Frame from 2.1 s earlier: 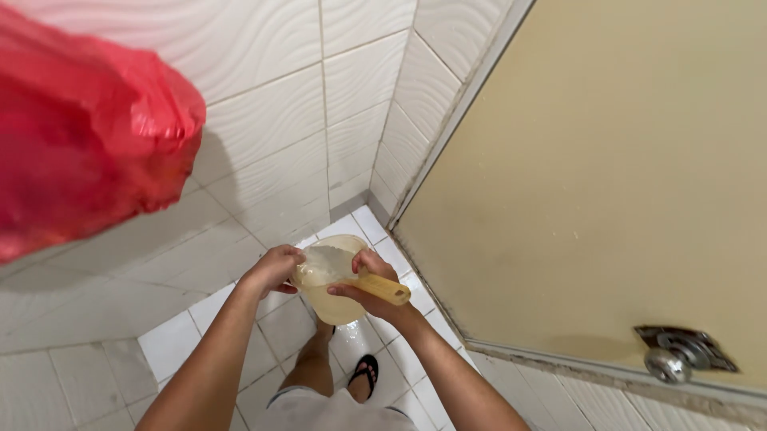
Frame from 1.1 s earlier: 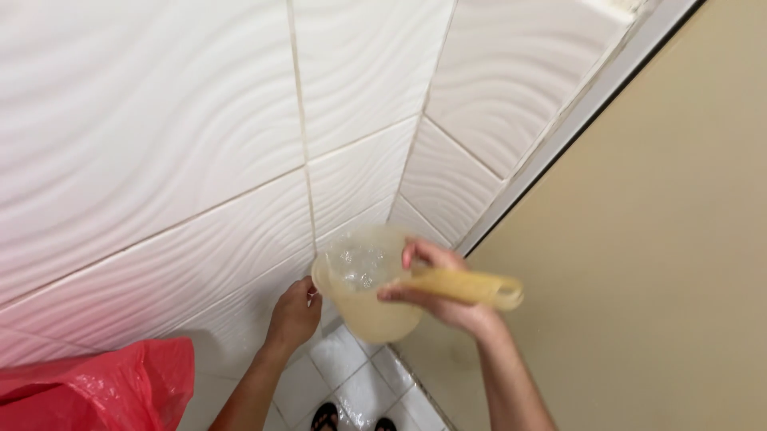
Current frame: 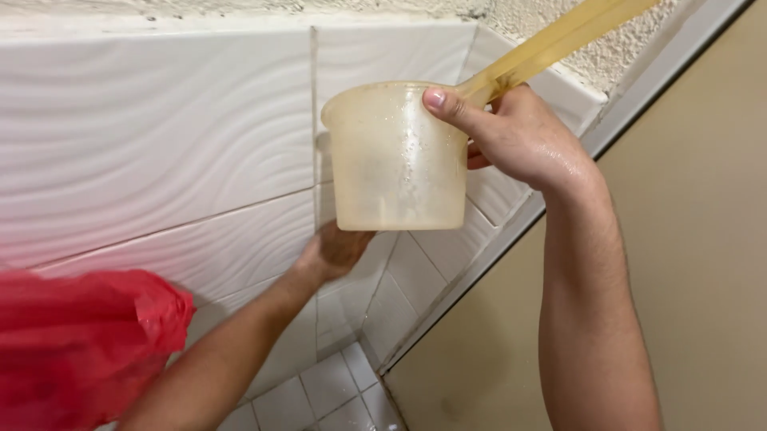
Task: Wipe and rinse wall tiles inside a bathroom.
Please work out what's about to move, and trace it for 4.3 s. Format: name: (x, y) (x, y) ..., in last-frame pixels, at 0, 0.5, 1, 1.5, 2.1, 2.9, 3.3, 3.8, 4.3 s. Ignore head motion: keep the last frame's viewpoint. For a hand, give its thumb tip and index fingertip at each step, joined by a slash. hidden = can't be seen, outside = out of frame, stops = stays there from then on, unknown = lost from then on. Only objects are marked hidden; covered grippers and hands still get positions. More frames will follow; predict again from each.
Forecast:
translucent yellow plastic water dipper: (399, 156) (367, 129) (388, 179) (439, 321) outside outside hidden hidden hidden
left hand: (363, 243)/(364, 232) (392, 206)/(376, 202) (371, 251)/(374, 239) (377, 332)/(381, 336) outside outside outside outside unknown
right hand: (424, 103)/(444, 112) (438, 44)/(437, 100) (433, 124)/(436, 166) (447, 305)/(460, 324) outside outside unknown

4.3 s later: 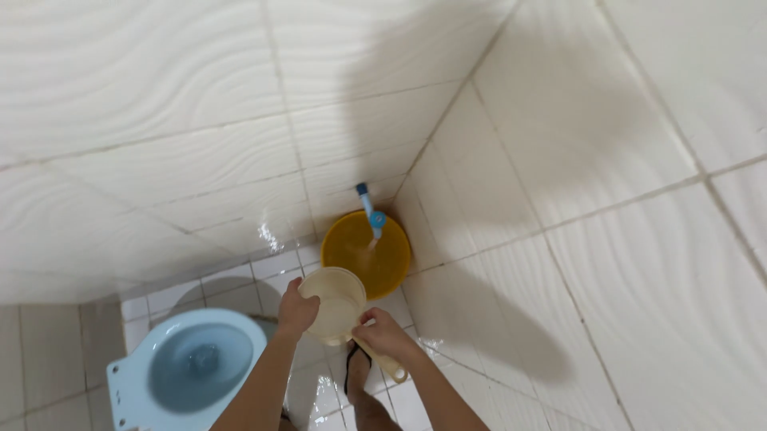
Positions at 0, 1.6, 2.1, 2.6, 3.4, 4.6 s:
translucent yellow plastic water dipper: (333, 304) hidden (320, 256) (369, 256) (320, 235) (320, 235)
blue plastic faucet knob: (378, 219) (378, 219) (378, 219) (379, 204) (322, 176) (322, 176)

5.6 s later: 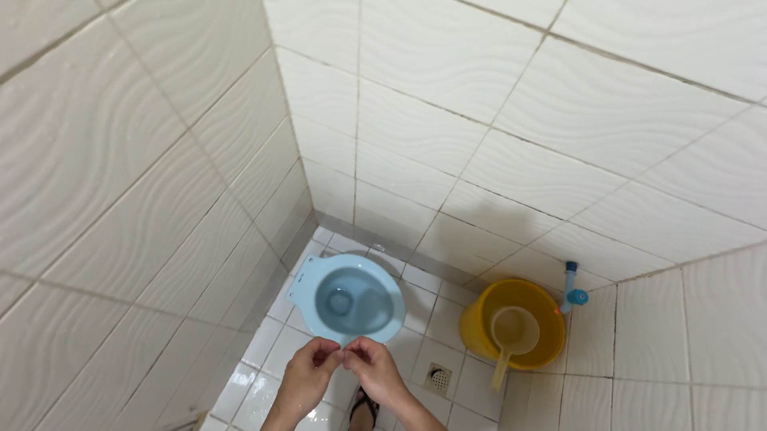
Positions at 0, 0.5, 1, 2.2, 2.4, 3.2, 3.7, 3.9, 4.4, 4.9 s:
left hand: (340, 352)/(339, 350) (364, 337)/(361, 339) (397, 330)/(382, 336) (411, 344)/(408, 343) (389, 333)/(383, 333) (341, 307)/(333, 321) (334, 305)/(328, 320) (337, 307)/(332, 321) (359, 323)/(358, 328) (461, 405)/(458, 400)
right hand: (344, 354)/(344, 355) (386, 345)/(384, 347) (413, 355)/(412, 356) (436, 368)/(431, 370) (414, 352)/(411, 353) (365, 323)/(362, 327) (359, 325)/(356, 328) (363, 325)/(360, 328) (387, 347)/(385, 350) outside

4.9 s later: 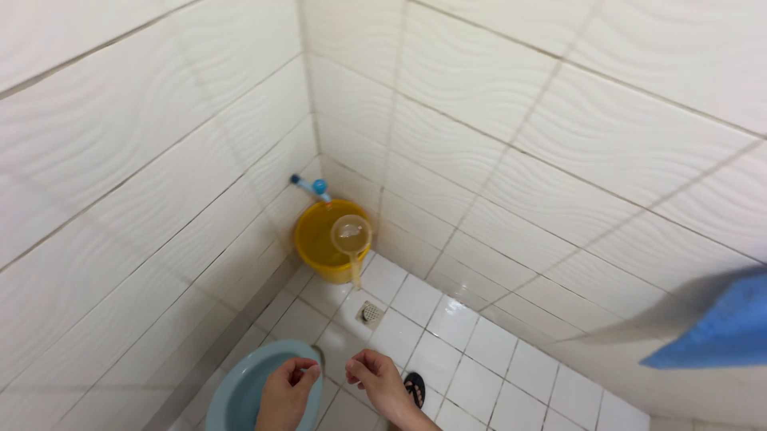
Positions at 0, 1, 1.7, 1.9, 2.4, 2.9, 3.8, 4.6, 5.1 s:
left hand: (316, 366)/(315, 366) (519, 282)/(513, 279) (675, 368)/(665, 376) (707, 424)/outside outside outside outside outside outside
right hand: (350, 362)/(349, 369) (573, 311)/(542, 304) outside/(705, 425) outside outside outside outside outside outside

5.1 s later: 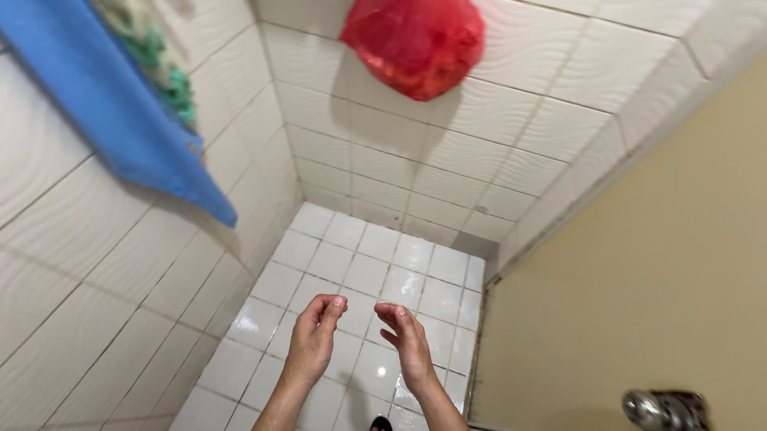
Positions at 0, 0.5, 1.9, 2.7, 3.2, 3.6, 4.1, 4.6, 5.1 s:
left hand: (338, 298)/(346, 304) (255, 311)/(271, 314) (197, 275)/(215, 277) (324, 233)/(334, 239) (410, 238)/(414, 244) (461, 257)/(462, 264) (486, 274)/(487, 280) (498, 328)/(497, 335) (518, 396)/(516, 405)
right hand: (403, 306)/(379, 306) (329, 292)/(308, 303) (265, 263)/(244, 269) (381, 250)/(356, 245) (461, 263)/(434, 253) (508, 303)/(481, 286) (520, 341)/(496, 316) (517, 417)/(501, 378) outside

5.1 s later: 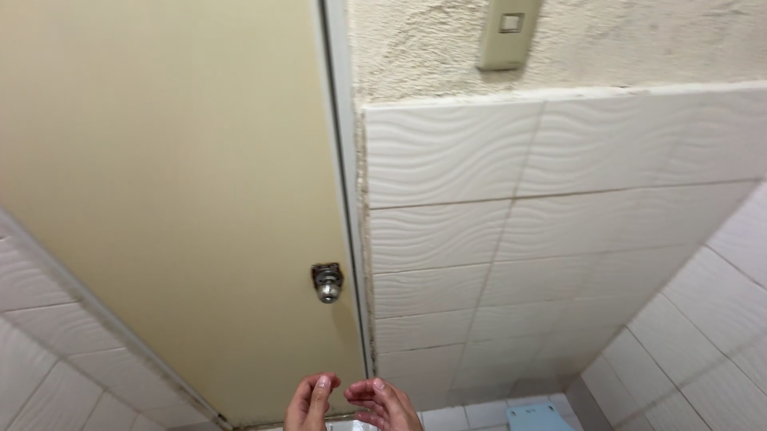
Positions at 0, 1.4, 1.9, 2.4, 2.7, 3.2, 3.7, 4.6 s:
left hand: (324, 379)/(332, 377) (564, 423)/outside outside outside outside (515, 398)/(504, 388) (401, 366)/(394, 357) (238, 361)/(233, 361)
right hand: (382, 378)/(357, 386) outside outside outside outside outside/(540, 418) (457, 383)/(432, 380) (290, 346)/(273, 360)

